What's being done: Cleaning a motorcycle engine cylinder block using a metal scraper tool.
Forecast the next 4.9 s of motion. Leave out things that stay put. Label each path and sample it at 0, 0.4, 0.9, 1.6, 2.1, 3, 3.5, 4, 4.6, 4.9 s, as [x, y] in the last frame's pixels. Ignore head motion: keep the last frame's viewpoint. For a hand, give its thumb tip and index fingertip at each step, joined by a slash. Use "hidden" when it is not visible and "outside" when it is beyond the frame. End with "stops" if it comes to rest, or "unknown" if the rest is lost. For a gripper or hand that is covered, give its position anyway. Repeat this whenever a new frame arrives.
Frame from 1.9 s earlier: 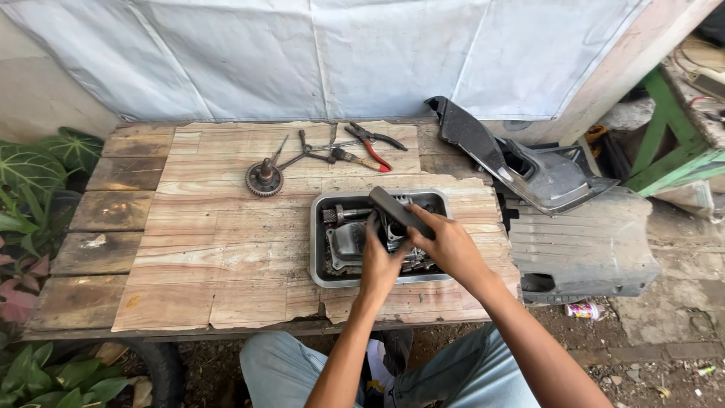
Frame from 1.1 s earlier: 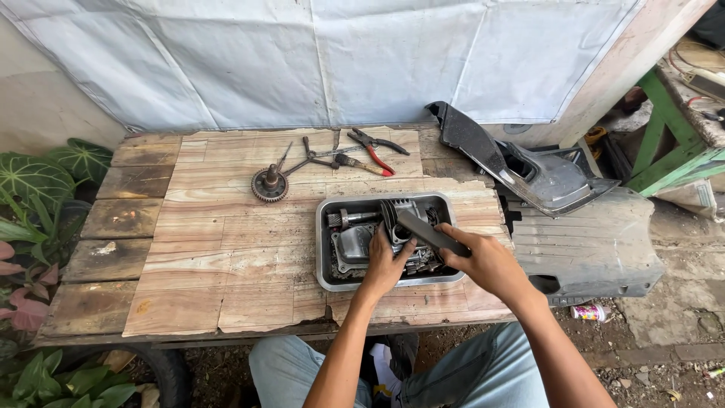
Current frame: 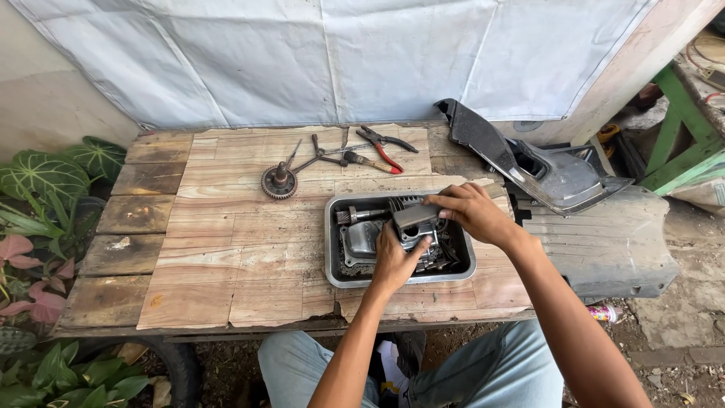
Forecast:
flat grey metal scraper bar: [436, 209] [428, 213] [423, 222] stops
right hand: [439, 215]/[424, 198] [424, 221]/[407, 205] [421, 235]/[419, 205] [422, 230]/[424, 204] [416, 225]/[416, 198] [419, 227]/[412, 200] [422, 227]/[414, 198] [419, 235]/[419, 203] stops

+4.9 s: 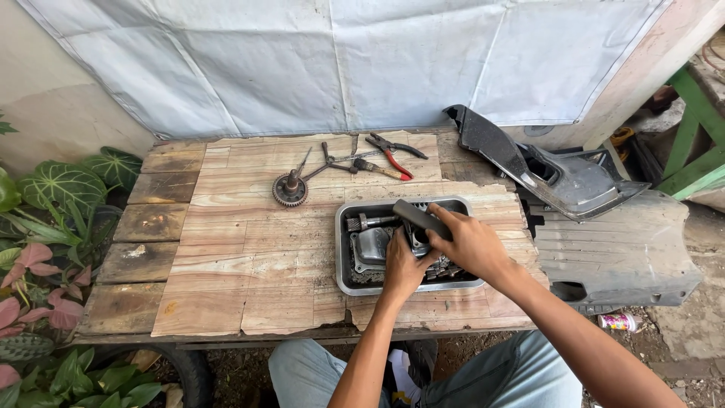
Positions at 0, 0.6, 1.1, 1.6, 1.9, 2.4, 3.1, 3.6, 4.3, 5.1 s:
flat grey metal scraper bar: [429, 223] [420, 240] [416, 243] [428, 227] [432, 225] [424, 240] [421, 240] [435, 220] [424, 230] [420, 239]
left hand: [442, 247]/[416, 234] [423, 248]/[416, 239] [427, 248]/[414, 235] [435, 249]/[412, 236] [438, 246]/[411, 233] [428, 251]/[413, 239] [425, 251]/[414, 239] [441, 246]/[414, 232] [446, 249]/[415, 227] [437, 243]/[415, 231]
right hand: [430, 239]/[430, 209] [421, 251]/[416, 222] [417, 256]/[412, 229] [430, 241]/[429, 211] [432, 240]/[433, 211] [427, 253]/[424, 223] [423, 254]/[419, 225] [435, 234]/[433, 205] [425, 245]/[421, 212] [422, 251]/[415, 224]

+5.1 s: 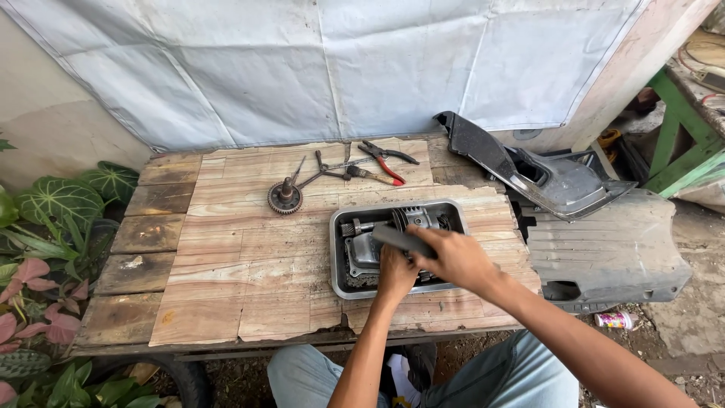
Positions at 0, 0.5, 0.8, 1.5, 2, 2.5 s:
flat grey metal scraper bar: [413, 244] [426, 222] [424, 223] [452, 209] [457, 244] [451, 239]
right hand: [416, 256]/[408, 229] [425, 240]/[422, 212] [424, 237]/[421, 210] [444, 217]/[445, 200] [451, 232]/[453, 222] [444, 236]/[449, 212]

